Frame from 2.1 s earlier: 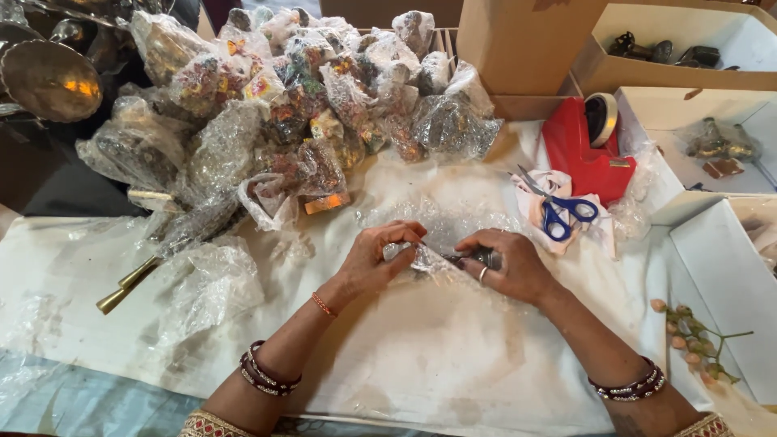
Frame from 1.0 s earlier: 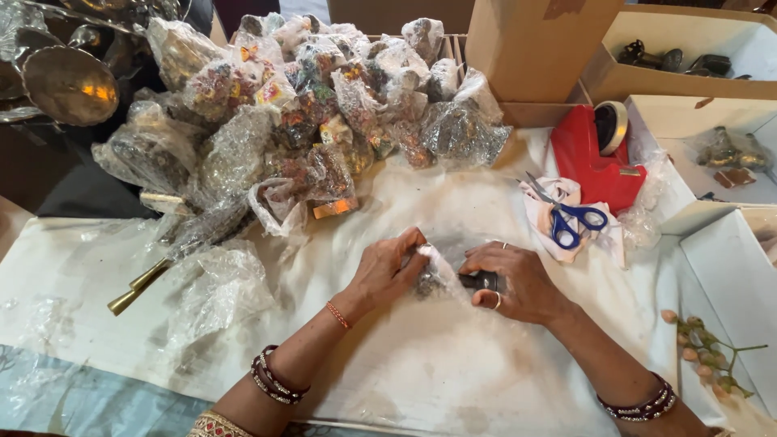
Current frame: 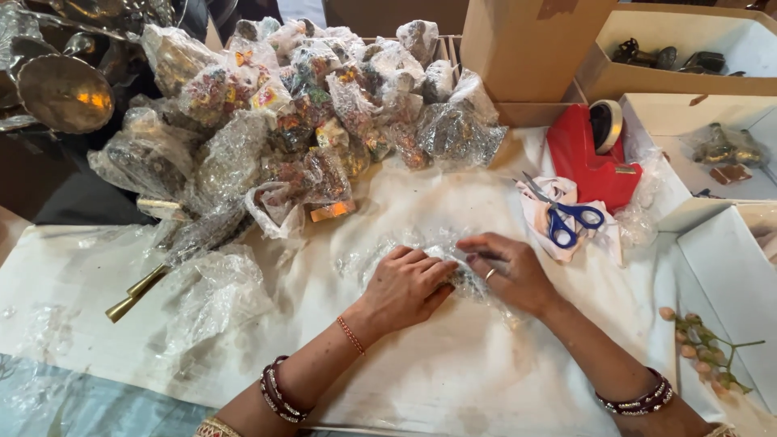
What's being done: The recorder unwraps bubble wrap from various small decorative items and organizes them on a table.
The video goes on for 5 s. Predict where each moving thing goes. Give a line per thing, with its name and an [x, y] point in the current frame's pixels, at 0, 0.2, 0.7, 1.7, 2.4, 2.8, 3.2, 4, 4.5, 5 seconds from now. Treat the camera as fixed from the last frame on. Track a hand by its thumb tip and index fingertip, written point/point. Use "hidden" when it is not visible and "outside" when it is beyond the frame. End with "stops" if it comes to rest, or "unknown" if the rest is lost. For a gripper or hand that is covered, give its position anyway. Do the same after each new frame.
left hand: [450, 290]/[453, 267] [446, 286]/[448, 267] [444, 275]/[440, 258] [401, 228]/[410, 222] [432, 251]/[428, 244] [441, 271]/[443, 269] [445, 288]/[441, 288] [426, 270]/[417, 222] [427, 264]/[429, 262] [430, 269]/[418, 235]
right hand: [473, 265]/[461, 250] [487, 252]/[478, 235] [488, 257]/[489, 247] [452, 283]/[451, 270] [457, 281]/[449, 270] [469, 276]/[457, 271] [461, 279]/[459, 238] [474, 261]/[467, 253] stops

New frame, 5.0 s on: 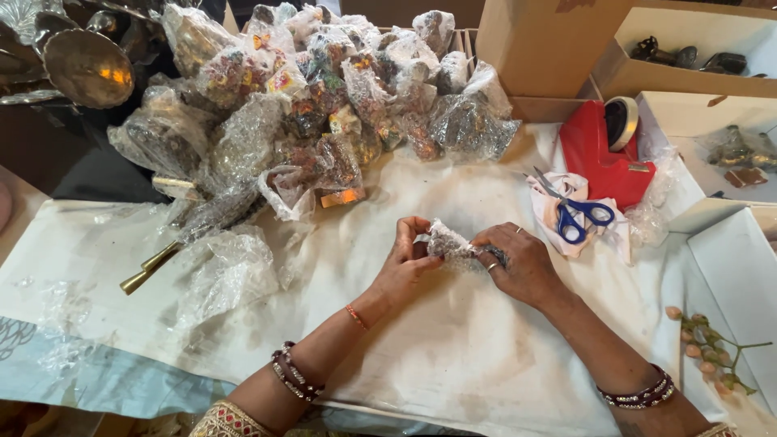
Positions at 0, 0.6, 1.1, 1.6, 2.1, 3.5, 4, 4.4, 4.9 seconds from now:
small metal stand in bubble wrap: [458, 248] [458, 240] [462, 244] [458, 247] [459, 251] [443, 240] [452, 252] stops
left hand: [439, 261]/[428, 226] [423, 240]/[424, 230] [444, 259]/[433, 230] [442, 265]/[410, 202] [444, 266]/[445, 241] [430, 247]/[429, 241] [439, 258]/[438, 253] [440, 263]/[440, 257] [440, 264]/[442, 256]
right hand: [479, 253]/[478, 245] [485, 246]/[485, 237] [482, 247]/[483, 237] [477, 249]/[479, 241] [473, 257]/[473, 246] [493, 232]/[502, 236] [500, 235]/[498, 222] [490, 240]/[489, 228] [494, 228]/[488, 225]

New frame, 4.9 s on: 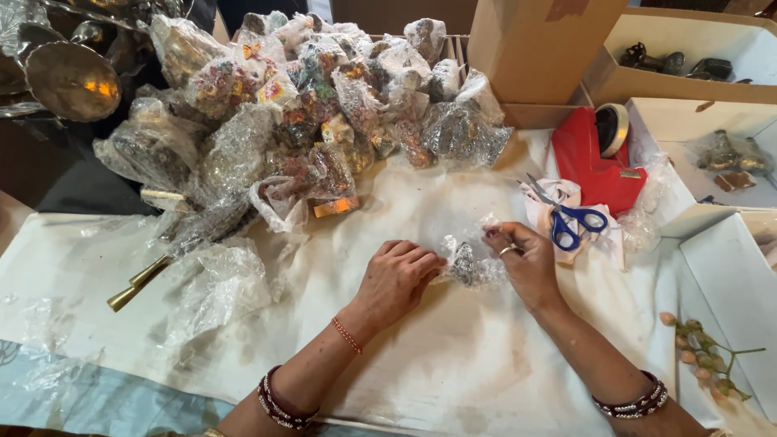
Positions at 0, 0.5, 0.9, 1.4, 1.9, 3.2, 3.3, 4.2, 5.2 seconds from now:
small metal stand in bubble wrap: [449, 263] [447, 260] [449, 261] [439, 253] [443, 255] [443, 250] [445, 241] [448, 256] [454, 255]
left hand: [436, 272]/[438, 263] [432, 276]/[444, 264] [438, 274]/[447, 260] [426, 256]/[430, 248] [429, 266]/[437, 255] [428, 270]/[419, 221] [428, 261]/[405, 213] [428, 261]/[427, 240] [439, 270]/[443, 256]
right hand: [489, 236]/[483, 233] [458, 270]/[454, 261] [458, 269]/[463, 256] [486, 264]/[484, 250] [455, 269]/[449, 258] [465, 257]/[463, 242] [473, 250]/[472, 239] [475, 256]/[469, 247] [465, 256]/[473, 224]

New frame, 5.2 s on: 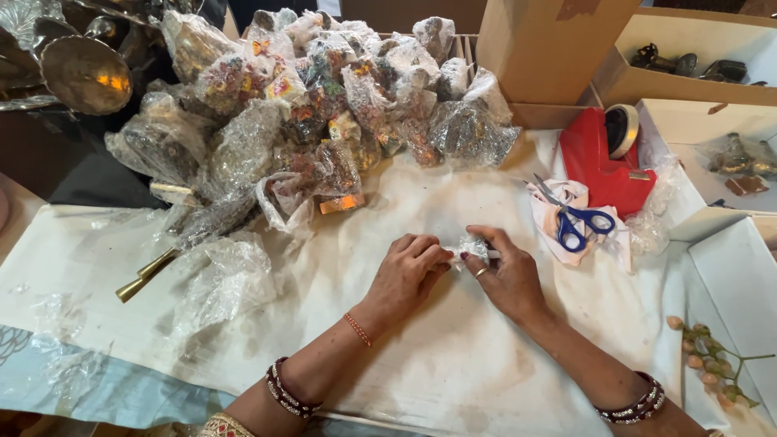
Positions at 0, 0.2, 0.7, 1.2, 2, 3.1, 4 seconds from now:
right hand: [468, 256]/[477, 223] [467, 258]/[468, 245] [463, 268]/[456, 251] [486, 253]/[478, 226] [463, 260]/[462, 250] [456, 267]/[457, 249] [458, 263]/[455, 252]

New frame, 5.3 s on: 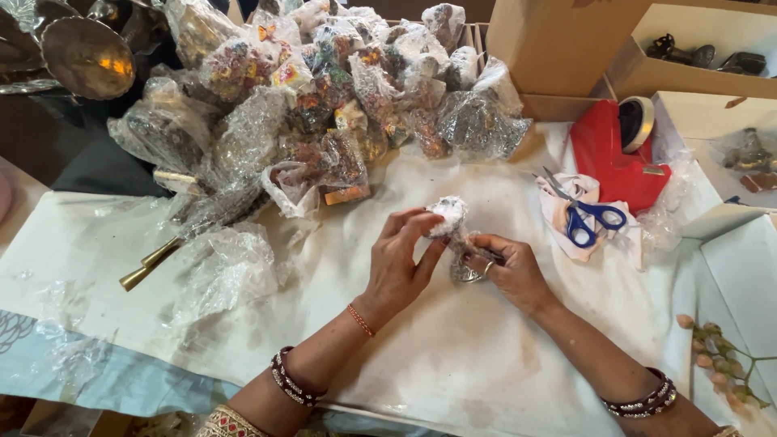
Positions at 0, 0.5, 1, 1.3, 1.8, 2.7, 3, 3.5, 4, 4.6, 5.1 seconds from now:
small metal stand in bubble wrap: [458, 239] [459, 240] [459, 237] [460, 242] [460, 245] [454, 252] [451, 253] [437, 240] [450, 232] [494, 229] [493, 233]
left hand: [442, 239]/[439, 220] [442, 232]/[442, 225] [424, 229]/[412, 183] [446, 251]/[466, 238] [441, 245]/[443, 215] [452, 257]/[445, 245] [449, 256]/[438, 243] [428, 235]/[418, 220] [454, 225]/[449, 211] [485, 232]/[487, 216] [486, 251]/[495, 219]
right hand: [471, 258]/[465, 244] [469, 261]/[463, 246] [475, 256]/[466, 245] [482, 257]/[471, 251] [476, 259]/[465, 254] [469, 271]/[457, 262] [465, 273]/[456, 263] [485, 245]/[470, 227] [478, 256]/[466, 235] [491, 252]/[502, 234] [500, 261]/[506, 243]

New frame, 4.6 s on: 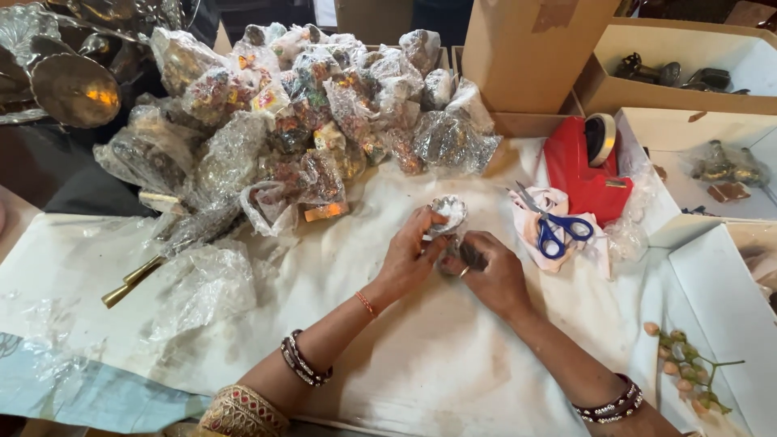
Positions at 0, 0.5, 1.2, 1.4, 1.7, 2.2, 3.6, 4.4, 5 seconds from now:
small metal stand in bubble wrap: [449, 235] [448, 239] [407, 196] [390, 159] [390, 138] [382, 142] stops
crumpled clear bubble wrap piece: [204, 293] [204, 293] [204, 293] [204, 293] [204, 293] [204, 293] [204, 293] [219, 298] [377, 270]
left hand: [443, 239]/[444, 223] [441, 256]/[447, 226] [407, 201]/[400, 175] [380, 164]/[378, 137] [374, 147]/[377, 107] [385, 145]/[354, 126] [270, 274]/[266, 251] [239, 325]/[207, 267] [347, 308]/[357, 282]
right hand: [450, 258]/[462, 241] [460, 267]/[465, 250] [454, 247]/[463, 225] [450, 251]/[458, 230] [445, 254]/[452, 236] [443, 258]/[446, 248] [443, 261]/[444, 256] [443, 264]/[445, 259] [444, 265]/[441, 247]

